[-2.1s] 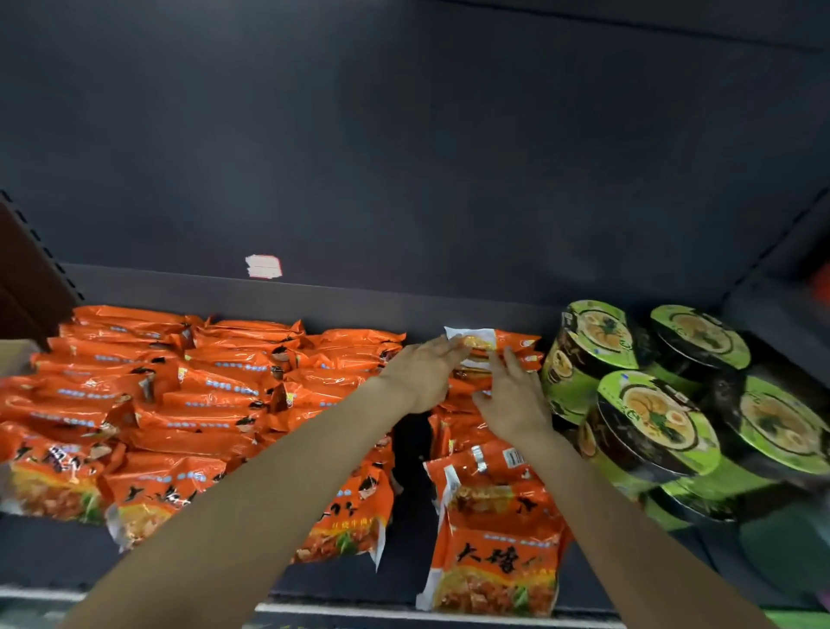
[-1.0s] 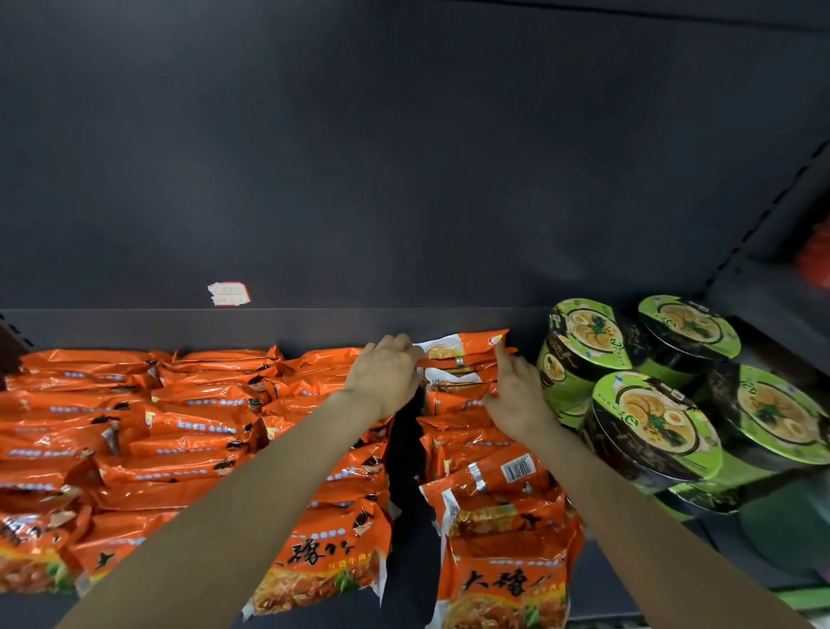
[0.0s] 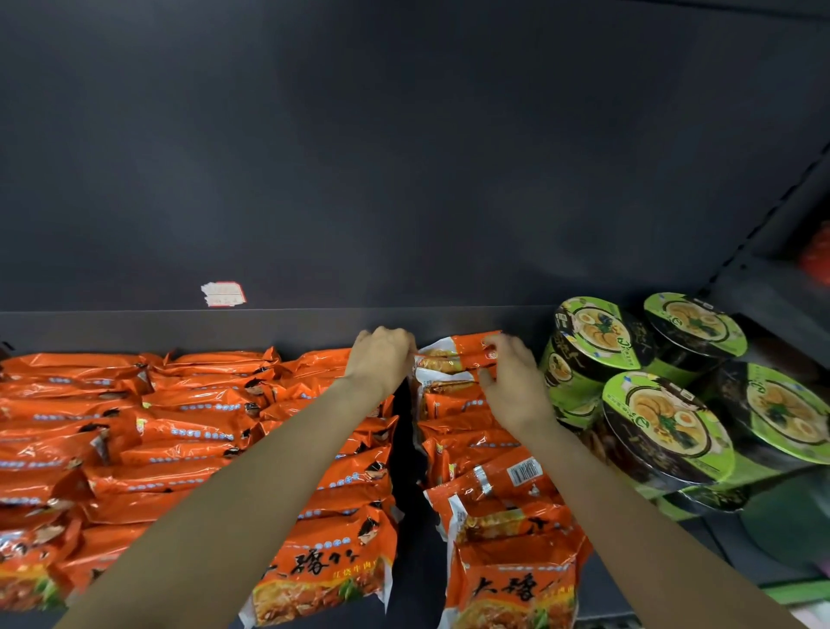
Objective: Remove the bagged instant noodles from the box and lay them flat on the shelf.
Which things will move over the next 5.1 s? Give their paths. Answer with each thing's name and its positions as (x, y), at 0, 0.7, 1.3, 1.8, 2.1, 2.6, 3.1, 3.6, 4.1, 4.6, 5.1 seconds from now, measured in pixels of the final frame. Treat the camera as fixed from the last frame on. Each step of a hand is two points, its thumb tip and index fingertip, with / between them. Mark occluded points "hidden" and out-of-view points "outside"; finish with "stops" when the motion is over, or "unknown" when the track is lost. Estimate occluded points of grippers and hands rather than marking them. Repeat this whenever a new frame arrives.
orange instant noodle bag: (450, 380) (458, 389) (452, 380) (452, 380) (452, 380) (452, 380) (452, 380) (467, 379) (460, 377) stops
left hand: (402, 343)/(410, 345) (409, 358)/(439, 343) (395, 359)/(430, 345) (417, 354)/(432, 348) (415, 358)/(430, 352) (427, 364)/(436, 355) (405, 350)/(421, 333) (438, 369)/(454, 363) (436, 375)/(434, 386) (433, 372)/(446, 349) (436, 394)/(439, 379)
right hand: (481, 365)/(482, 333) (484, 395)/(476, 385) (478, 372)/(477, 335) (479, 365)/(491, 335) (483, 351)/(479, 342) (471, 338)/(472, 323) (461, 366)/(451, 351) (493, 385)/(494, 356) (484, 352)/(479, 345) (477, 379)/(461, 355) (501, 397)/(490, 371)

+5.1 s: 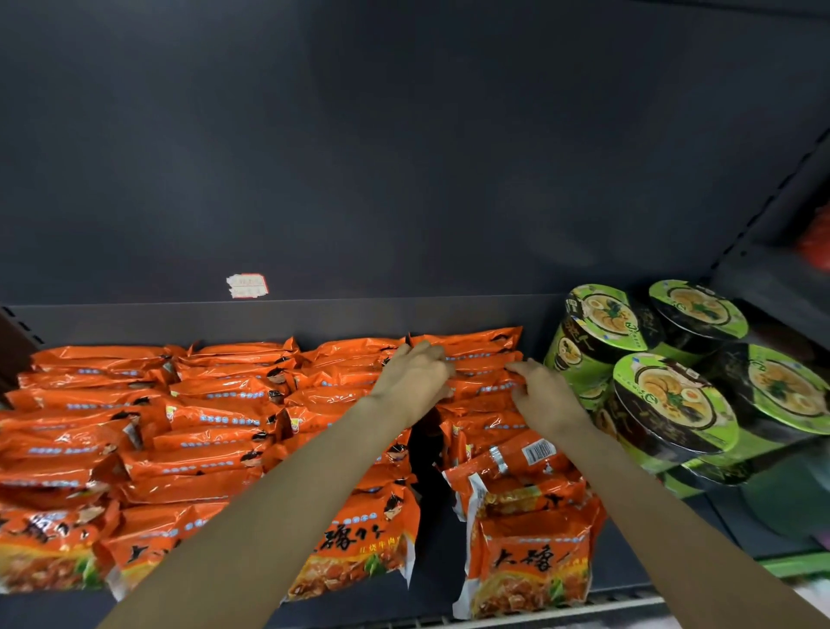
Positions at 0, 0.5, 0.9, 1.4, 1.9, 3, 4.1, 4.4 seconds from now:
orange instant noodle bag: (506, 460) (506, 460) (506, 460) (506, 460) (500, 473) (481, 454) (504, 446) (514, 454)
orange instant noodle bag: (524, 495) (524, 495) (524, 495) (524, 495) (519, 508) (487, 489) (518, 523) (518, 523)
orange instant noodle bag: (529, 560) (529, 560) (529, 560) (529, 560) (526, 559) (489, 526) (499, 539) (499, 541)
left hand: (452, 380)/(454, 366) (446, 387)/(459, 371) (419, 384)/(430, 388) (448, 413)/(462, 399) (446, 429)/(464, 421) (446, 453)/(460, 422) (484, 476)/(487, 438) (512, 492)/(500, 452)
right hand: (514, 381)/(503, 357) (511, 400)/(518, 358) (512, 412)/(517, 359) (507, 428)/(505, 397) (525, 590)/(525, 442) (496, 532)/(501, 430) (534, 562)/(545, 456) (534, 537)/(556, 436)

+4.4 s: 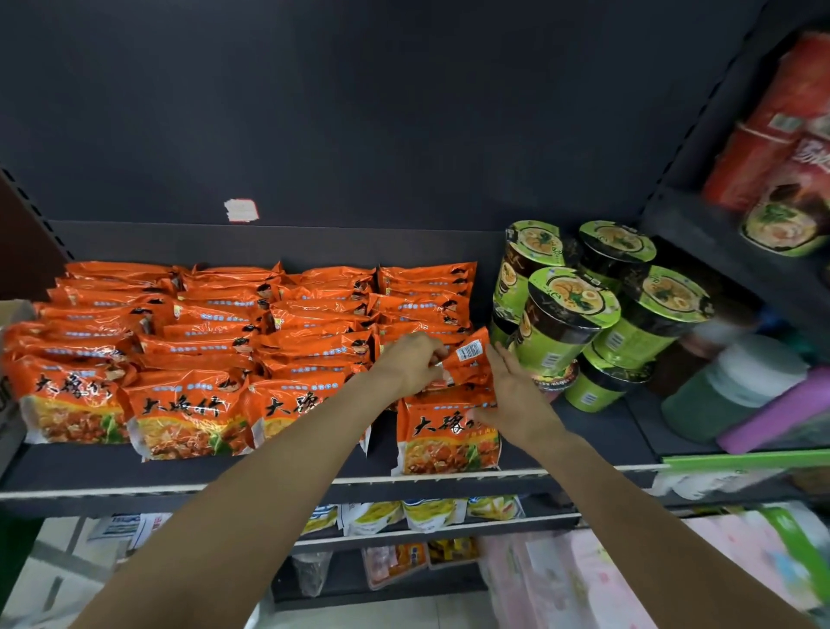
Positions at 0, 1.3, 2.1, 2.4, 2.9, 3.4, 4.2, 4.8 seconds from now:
orange instant noodle bag: (460, 359) (456, 380) (460, 368) (466, 369) (474, 373) (457, 368) (478, 355) (492, 352)
orange instant noodle bag: (447, 392) (463, 415) (467, 427) (475, 430) (479, 425) (493, 427) (489, 422) (489, 417)
orange instant noodle bag: (447, 434) (467, 447) (475, 449) (484, 451) (490, 449) (504, 449) (500, 448) (498, 445)
left hand: (449, 375)/(445, 350) (420, 398)/(468, 354) (434, 392)/(452, 360) (452, 385)/(460, 360) (444, 401)/(462, 386) (446, 381)/(436, 364) (453, 378)/(478, 365) (475, 384)/(478, 373)
right hand: (464, 408)/(488, 334) (480, 438)/(482, 375) (492, 439)/(473, 400) (503, 437)/(480, 404) (519, 428)/(486, 396) (540, 425)/(501, 401) (520, 424)/(494, 396) (517, 419)/(491, 391)

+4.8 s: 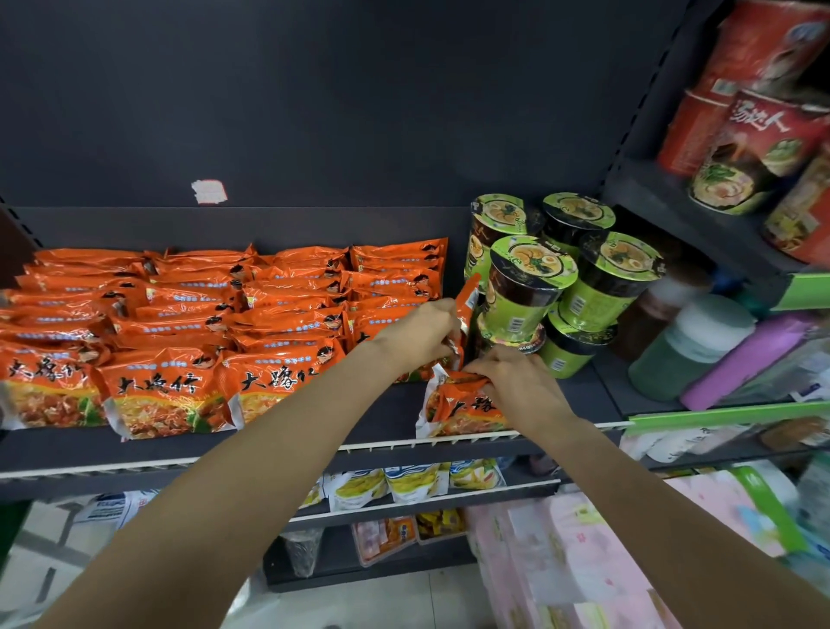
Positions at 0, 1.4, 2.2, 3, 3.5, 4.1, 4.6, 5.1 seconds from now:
orange instant noodle bag: (462, 322) (464, 326) (471, 353) (411, 351) (418, 343) (406, 336) (402, 335) (412, 317)
orange instant noodle bag: (456, 380) (468, 393) (467, 384) (423, 383) (414, 370) (413, 364) (417, 362) (415, 356)
orange instant noodle bag: (468, 409) (479, 419) (477, 412) (429, 409) (422, 401) (420, 398) stops
left hand: (444, 350)/(446, 341) (442, 377)/(457, 373) (476, 335)/(469, 328) (385, 329)/(401, 316) (381, 346)/(414, 309) (370, 328)/(367, 329) (363, 355)/(400, 316) (382, 288)/(400, 284)
right hand: (483, 380)/(459, 355) (499, 397)/(476, 370) (503, 386)/(474, 361) (466, 388)/(446, 361) (424, 389)/(430, 329) (421, 381)/(427, 322) (422, 370)/(442, 328) (421, 371)/(453, 321)

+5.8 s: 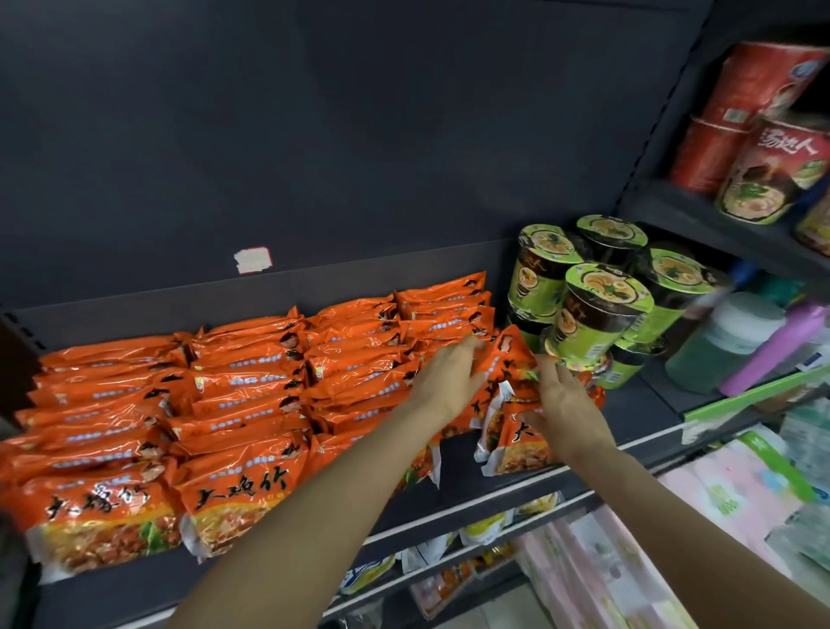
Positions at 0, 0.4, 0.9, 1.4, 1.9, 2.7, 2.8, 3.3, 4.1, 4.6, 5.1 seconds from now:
orange instant noodle bag: (495, 363) (498, 350) (492, 355) (499, 366) (505, 374) (500, 397) (504, 398) (505, 391) (492, 387) (495, 383) (497, 379)
orange instant noodle bag: (511, 394) (500, 400) (495, 400) (493, 407) (502, 395) hidden hidden hidden hidden (501, 404) (501, 402)
orange instant noodle bag: (527, 437) (525, 436) (523, 434) (524, 441) (525, 437) (529, 445) (528, 444) (522, 448) (515, 443) (510, 446) (504, 446)
left hand: (487, 374)/(486, 348) (476, 340)/(475, 319) (475, 339)/(480, 319) (489, 362)/(497, 333) (481, 387)/(495, 372) (465, 413)/(498, 359) (487, 418)/(509, 364) (474, 427)/(467, 425) (456, 433)/(444, 412) (462, 429)/(470, 402) (451, 413)/(487, 380)
right hand: (520, 413)/(535, 357) (516, 409)/(502, 379) (517, 409)/(501, 381) (515, 415)/(498, 384) (532, 420)/(522, 370) (558, 435)/(534, 399) (557, 432)/(535, 400) (538, 411)/(532, 402) (534, 428)/(536, 398) (527, 446)/(528, 392) (503, 439)/(523, 397)

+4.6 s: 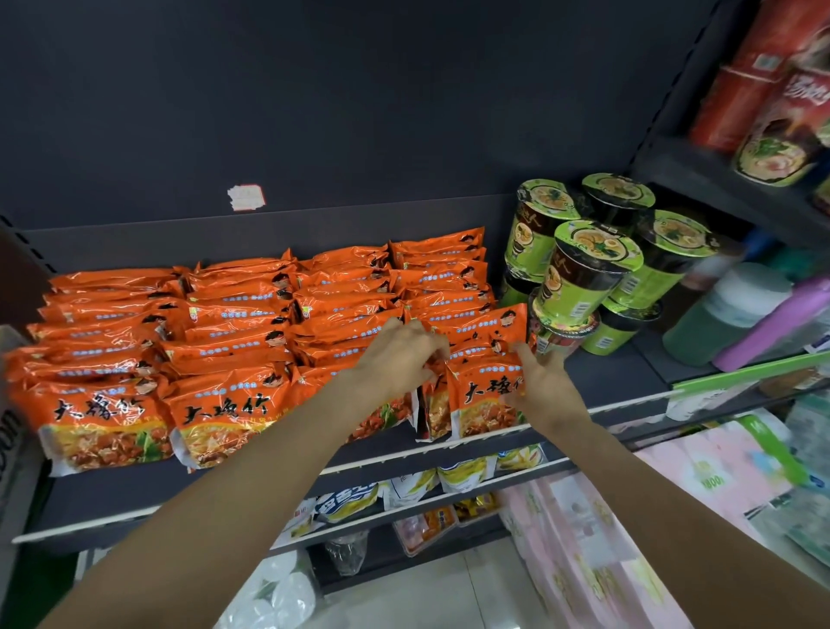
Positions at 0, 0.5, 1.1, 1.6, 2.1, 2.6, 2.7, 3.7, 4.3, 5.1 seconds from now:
orange instant noodle bag: (477, 335) (481, 332) (479, 327) (458, 331) (457, 326) (455, 329) (455, 329) (455, 329) (461, 325) (468, 326)
orange instant noodle bag: (480, 354) (481, 353) (473, 350) (467, 349) (463, 341) (459, 346) (459, 346) (459, 346) (465, 344) (466, 347)
orange instant noodle bag: (488, 397) (482, 397) (473, 398) (479, 393) (465, 391) (464, 394) stops
left hand: (439, 374)/(450, 350) (430, 359)/(468, 330) (453, 379)/(447, 304) (455, 399)/(441, 311) (436, 381)/(441, 310) (455, 388)/(443, 316) (465, 374)/(442, 313) (420, 283)/(407, 241) (446, 325)/(442, 305) (456, 394)/(453, 334)
right hand: (502, 396)/(510, 346) (479, 388)/(503, 350) (475, 387)/(502, 331) (473, 384)/(480, 304) (480, 399)/(479, 310) (471, 400)/(477, 311) (463, 391)/(475, 310) (434, 283)/(450, 244) (486, 331)/(479, 301) (489, 336)/(484, 322)

